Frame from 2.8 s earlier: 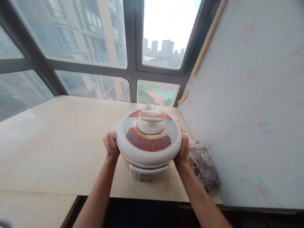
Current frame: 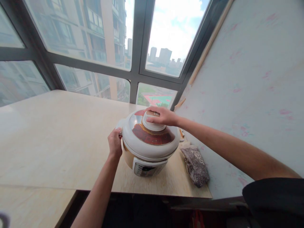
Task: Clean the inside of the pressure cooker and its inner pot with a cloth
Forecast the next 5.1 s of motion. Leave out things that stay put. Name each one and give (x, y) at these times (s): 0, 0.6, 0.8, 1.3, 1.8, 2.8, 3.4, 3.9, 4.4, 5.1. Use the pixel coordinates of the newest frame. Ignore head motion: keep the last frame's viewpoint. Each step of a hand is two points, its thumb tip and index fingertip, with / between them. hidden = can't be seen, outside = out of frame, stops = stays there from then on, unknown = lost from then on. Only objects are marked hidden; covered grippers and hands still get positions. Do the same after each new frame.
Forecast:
cream and gold pressure cooker body: (148, 158) (147, 160) (146, 160) (144, 162) (143, 158) (149, 143) (150, 137) stops
white and red cooker lid: (151, 131) (151, 131) (151, 130) (152, 130) (155, 123) (163, 98) (165, 111) (166, 117) (164, 119) (161, 117)
right hand: (147, 120)/(144, 114) (145, 116)/(147, 113) (144, 115)/(148, 112) (144, 120)/(151, 117) (148, 112)/(156, 108) (165, 86)/(170, 90) (167, 102)/(169, 102) (164, 110)/(166, 109) (163, 113)/(164, 112) (161, 115)/(162, 114)

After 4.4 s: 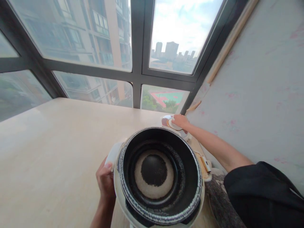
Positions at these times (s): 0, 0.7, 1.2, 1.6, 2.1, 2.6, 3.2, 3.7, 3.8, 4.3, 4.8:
cream and gold pressure cooker body: (159, 186) (161, 185) (160, 184) (155, 188) (117, 188) (102, 186) (92, 179) stops
black and copper inner pot: (160, 174) (162, 175) (161, 169) (158, 171) (119, 164) (102, 163) (98, 174) (83, 176) (78, 173) outside (208, 159)
left hand: (113, 162)/(118, 158) (112, 163)/(118, 155) (112, 163)/(114, 169) (103, 176)/(102, 187) (54, 175)/(58, 181) (21, 189)/(37, 178) (30, 220)/(42, 193) unknown
right hand: (173, 120)/(174, 119) (171, 123)/(172, 121) (185, 118)/(177, 123) (203, 154)/(192, 148) (165, 155)/(162, 148) (148, 156)/(147, 144) (133, 162)/(140, 165) (143, 156)/(144, 144) (151, 153)/(150, 138) outside (260, 170)/(254, 160)

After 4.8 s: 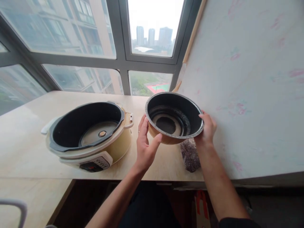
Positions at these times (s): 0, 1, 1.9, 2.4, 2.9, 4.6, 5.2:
black and copper inner pot: (174, 118) (159, 128) (159, 128) stops
gray-purple patterned cloth: (190, 155) (190, 155) (190, 155) (187, 158) (189, 184) (85, 102) (114, 118)
right hand: (200, 115)/(200, 111) (177, 124)/(178, 122) (180, 124)/(180, 123) (183, 157)/(194, 143) (187, 173)/(185, 162) (117, 110)/(119, 99) (117, 110)/(116, 108)

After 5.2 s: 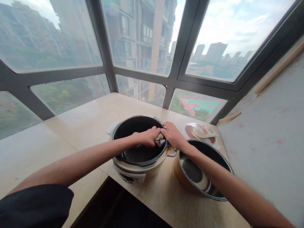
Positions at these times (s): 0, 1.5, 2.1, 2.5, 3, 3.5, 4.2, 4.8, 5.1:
gray-purple patterned cloth: (159, 137) (142, 136) (139, 155) (130, 134) (139, 153) (141, 138) (142, 120) (136, 137) (133, 149)
left hand: (153, 145)/(160, 136) (153, 138)/(157, 137) (133, 157)/(143, 159) (132, 141)/(142, 144) (131, 156)/(145, 152) unknown
right hand: (162, 130)/(160, 126) (164, 133)/(161, 126) (163, 133)/(161, 126) (163, 132)/(161, 127) (163, 132)/(161, 128) (166, 124)/(164, 131) (163, 129)/(163, 128) (163, 132)/(163, 128) (163, 132)/(163, 128)

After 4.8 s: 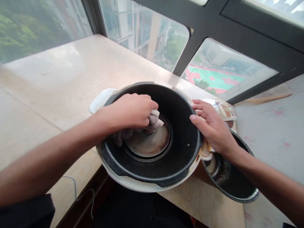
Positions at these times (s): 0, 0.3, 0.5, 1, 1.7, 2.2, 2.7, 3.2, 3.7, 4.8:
gray-purple patterned cloth: (146, 124) (146, 155) (148, 157) (194, 138) (139, 135) (181, 169) (217, 137) (90, 90) (104, 118) (159, 179)
left hand: (144, 119)/(150, 116) (135, 148)/(145, 154) (135, 158)/(151, 159) (191, 147)/(192, 134) (136, 140)/(148, 140) (167, 174)/(187, 162) unknown

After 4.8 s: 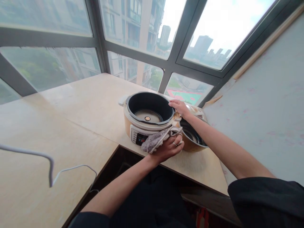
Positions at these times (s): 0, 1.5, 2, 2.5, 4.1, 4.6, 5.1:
cream and gold pressure cooker body: (150, 119) hidden (147, 112) (146, 115) (152, 114) (148, 113) (148, 113)
gray-purple patterned cloth: (158, 140) (132, 123) (139, 129) (132, 125) (160, 136) (161, 129) (148, 130)
left hand: (177, 145)/(182, 143) (141, 126)/(125, 122) (147, 131)/(135, 127) (139, 126)/(124, 121) (170, 141)/(178, 139) (171, 130)/(175, 129) unknown

